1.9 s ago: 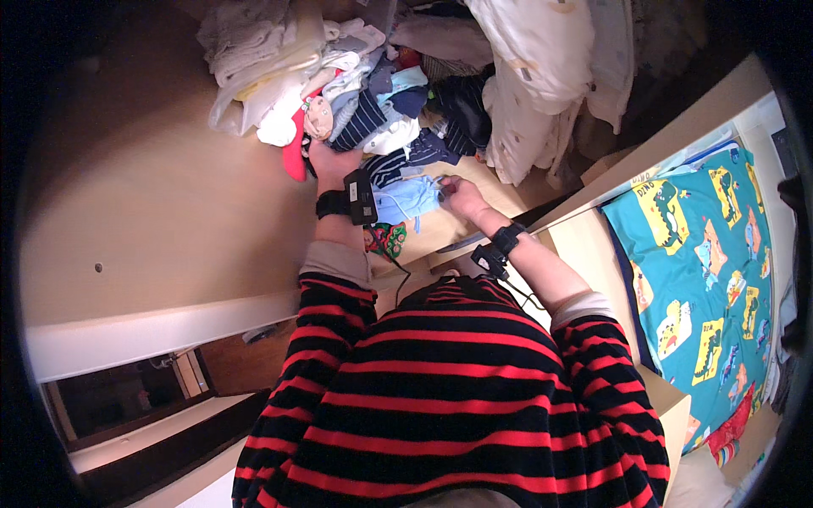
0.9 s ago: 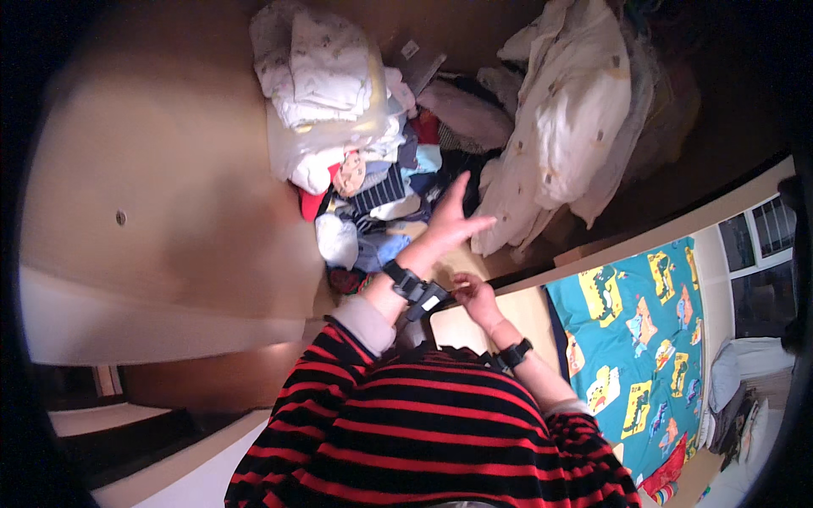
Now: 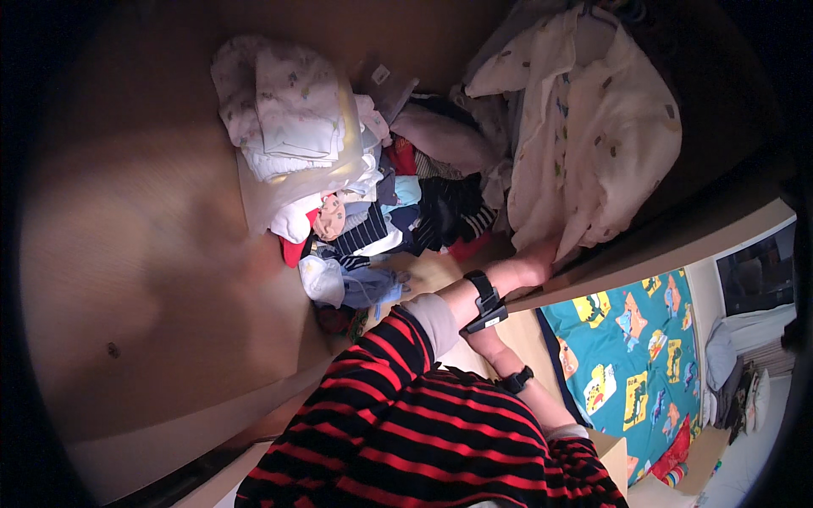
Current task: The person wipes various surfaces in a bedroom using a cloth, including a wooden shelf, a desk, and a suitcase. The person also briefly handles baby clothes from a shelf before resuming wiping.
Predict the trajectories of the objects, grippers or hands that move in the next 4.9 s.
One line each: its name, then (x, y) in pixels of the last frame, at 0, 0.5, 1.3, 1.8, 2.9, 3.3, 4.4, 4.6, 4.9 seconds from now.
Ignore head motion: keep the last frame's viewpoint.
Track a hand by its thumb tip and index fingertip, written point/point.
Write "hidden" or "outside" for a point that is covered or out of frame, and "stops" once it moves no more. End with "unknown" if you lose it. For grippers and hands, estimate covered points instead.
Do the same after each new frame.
grey and yellow cleaning cloth: hidden hidden (587, 503) (587, 503) (570, 481) (516, 472) (564, 415) (549, 380) (541, 332)
white patterned baby garment: (587, 133) (584, 131) (459, 208) (459, 208) (459, 208) (459, 208) hidden hidden hidden
left hand: (567, 272)/(575, 242) (537, 254)/(547, 232) (409, 213)/(406, 197) (428, 276)/(436, 267) (502, 419)/(505, 419) (502, 380)/(505, 383) (476, 381)/(479, 381) (479, 375)/(481, 375) (468, 359)/(469, 360)
right hand: (450, 326)/(453, 304) (498, 196)/(509, 178) (426, 283)/(432, 251) (408, 347)/(410, 330) (550, 479)/(561, 476) (502, 474)/(510, 475) (553, 401)/(565, 409) (530, 360)/(546, 365) (510, 304)/(518, 301)

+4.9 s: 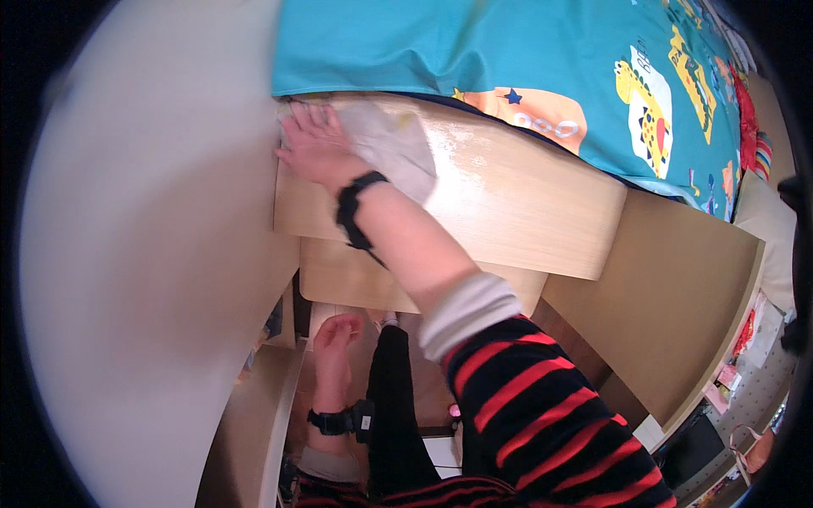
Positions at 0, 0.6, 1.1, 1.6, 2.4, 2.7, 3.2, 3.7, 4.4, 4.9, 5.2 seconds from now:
grey and yellow cleaning cloth: (381, 142) (604, 195) (428, 155) (333, 187) (581, 284) (615, 264) (616, 189) (570, 163) (562, 190) (422, 74) (331, 191)
left hand: (347, 323)/(353, 320) (390, 322)/(395, 317) (369, 320)/(374, 315) (357, 327)/(361, 320) (395, 307)/(398, 300) (363, 260)/(364, 251) (387, 241)/(359, 214) (382, 243)/(351, 211) (413, 227)/(390, 212) (398, 330)/(386, 325) (382, 336)/(373, 332)
right hand: (289, 151)/(301, 119) (591, 202)/(602, 194) (385, 179)/(408, 159) (303, 214)/(295, 194) (588, 273)/(593, 260) (629, 269)/(635, 255) (599, 191)/(619, 188) (437, 144)/(439, 119) (529, 207)/(552, 194) (345, 65)/(360, 36) (330, 205)/(316, 192)

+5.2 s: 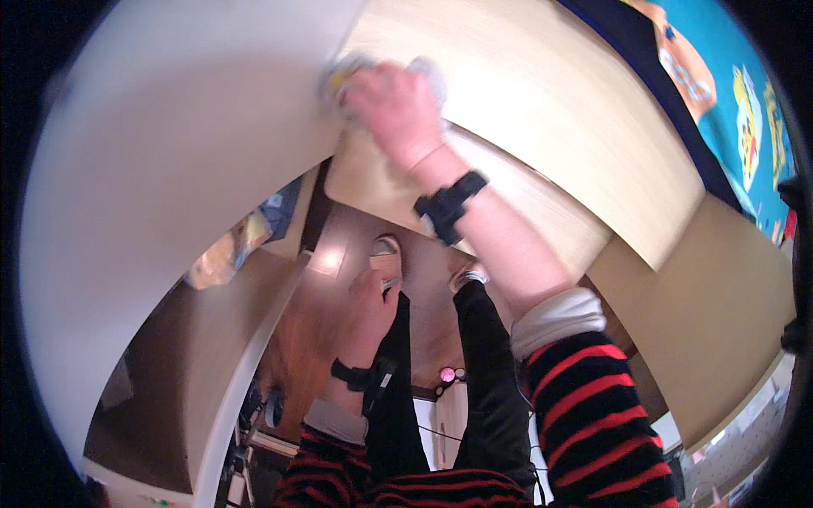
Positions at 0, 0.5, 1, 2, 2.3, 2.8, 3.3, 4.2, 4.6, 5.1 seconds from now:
grey and yellow cleaning cloth: (381, 79) (585, 251) (412, 159) (567, 290) (440, 187) (528, 202) (602, 247) (600, 248) (592, 236) (571, 228)
left hand: (394, 285)/(385, 279) (417, 303)/(411, 294) (401, 294)/(395, 286) (424, 301)/(416, 292) (412, 306)/(406, 297) (430, 309)/(424, 300) (441, 313)/(435, 303) (439, 304)/(435, 294) (450, 309)/(447, 297) (463, 306)/(460, 297)
right hand: (369, 117)/(355, 99) (578, 236)/(593, 242) (358, 161)/(394, 133) (557, 286)/(574, 282) (395, 204)/(409, 177) (503, 217)/(510, 198) (591, 243)/(608, 241) (586, 256)/(609, 248) (588, 236)/(604, 230) (582, 235)/(589, 223)

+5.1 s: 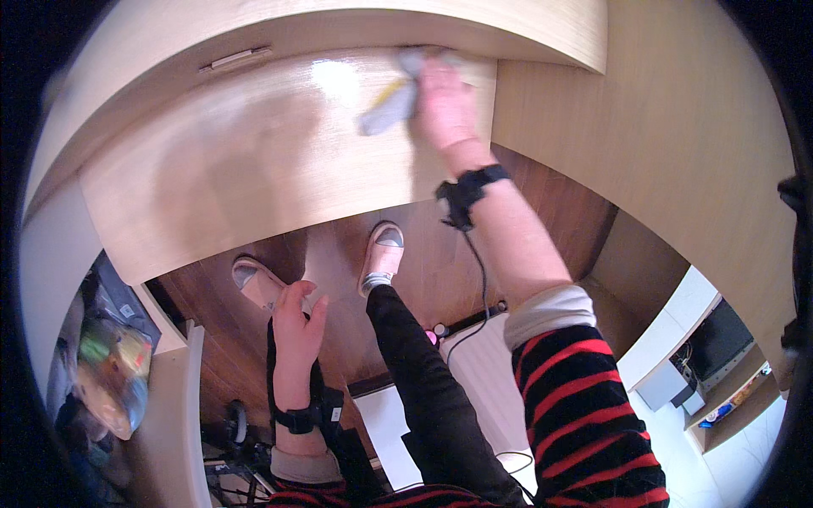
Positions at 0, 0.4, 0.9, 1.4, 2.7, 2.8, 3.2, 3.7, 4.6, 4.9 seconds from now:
grey and yellow cleaning cloth: (406, 91) (471, 114) (208, 199) (471, 160) (404, 57) (499, 67) (184, 129) (329, 52) (221, 83) (117, 149)
left hand: (318, 298)/(310, 288) (322, 303)/(311, 291) (305, 305)/(295, 297) (309, 303)/(299, 294) (288, 303)/(275, 292) (290, 304)/(277, 294) (290, 298)/(277, 290) (272, 299)/(260, 290) (242, 305)/(232, 296) (244, 304)/(234, 295)
right hand: (428, 90)/(427, 68) (480, 142)/(489, 109) (213, 230)/(180, 205) (468, 180)/(495, 168) (398, 55)/(404, 47) (491, 57)/(488, 51) (174, 136)/(176, 113) (334, 33)/(351, 18) (211, 79)/(223, 55) (106, 154)/(114, 146)

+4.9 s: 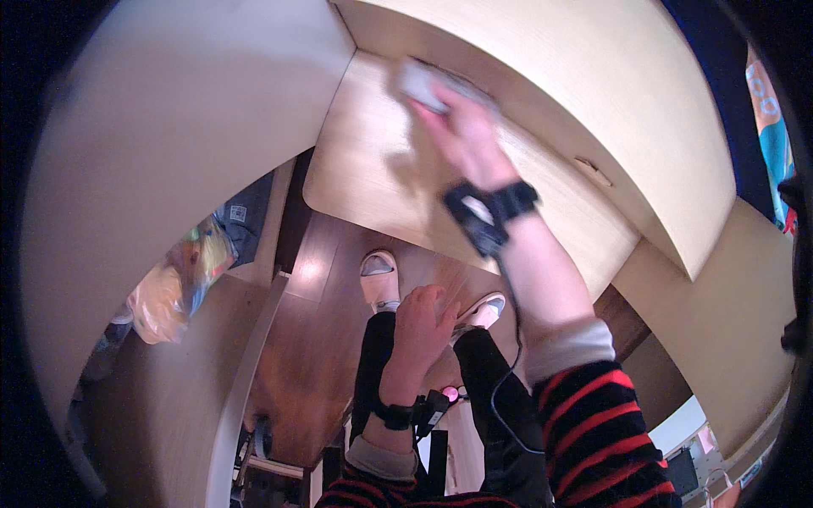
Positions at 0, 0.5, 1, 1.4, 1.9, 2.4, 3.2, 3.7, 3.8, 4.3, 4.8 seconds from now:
grey and yellow cleaning cloth: (438, 89) (530, 143) (527, 164) (364, 89) (464, 239) (522, 261) (772, 395) (760, 353) (759, 362) outside (735, 449)
left hand: (454, 305)/(441, 292) (464, 309)/(453, 295) (459, 306)/(446, 292) (457, 312)/(444, 294) (466, 327)/(457, 313) (454, 327)/(446, 318) outside outside outside unknown
right hand: (433, 82)/(425, 78) (541, 148)/(531, 137) (497, 184)/(540, 153) (340, 124)/(348, 79) (481, 268)/(480, 246) (527, 279)/(525, 266) (752, 409)/(766, 403) (749, 361)/(754, 353) (745, 375)/(751, 366) outside (725, 454)/(731, 449)

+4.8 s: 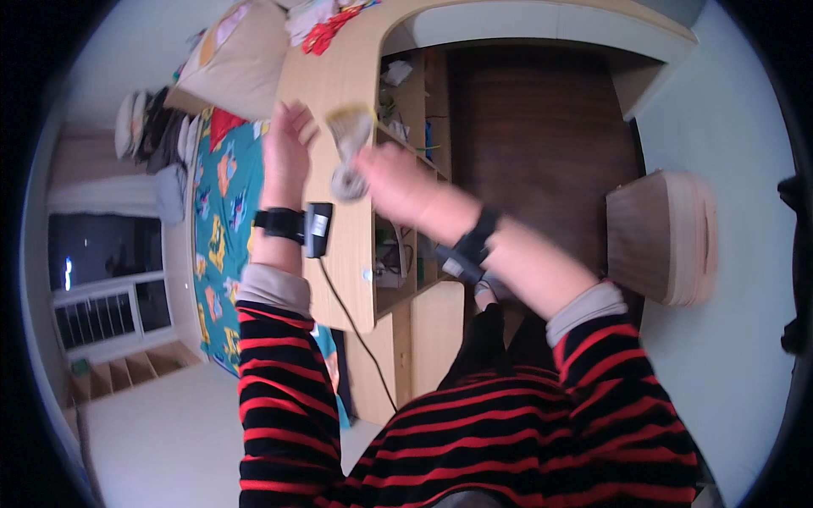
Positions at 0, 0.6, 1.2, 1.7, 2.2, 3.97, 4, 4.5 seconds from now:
grey and yellow cleaning cloth: (349, 150) (414, 131) (412, 169) (410, 220) (420, 156) hidden hidden (412, 239)
left hand: (272, 110)/(298, 105) (362, 147)/(351, 133) (371, 153)/(361, 130) (399, 223)/(400, 221) (377, 218)/(388, 217) (379, 281)/(384, 275) (379, 282)/(384, 276) (369, 273)/(377, 271)
right hand: (374, 185)/(360, 171) (410, 136)/(419, 128) (410, 186)/(411, 177) (417, 215)/(417, 208) (412, 184)/(406, 179) (376, 260)/(371, 256) (374, 258)/(370, 254) (409, 253)/(403, 246)

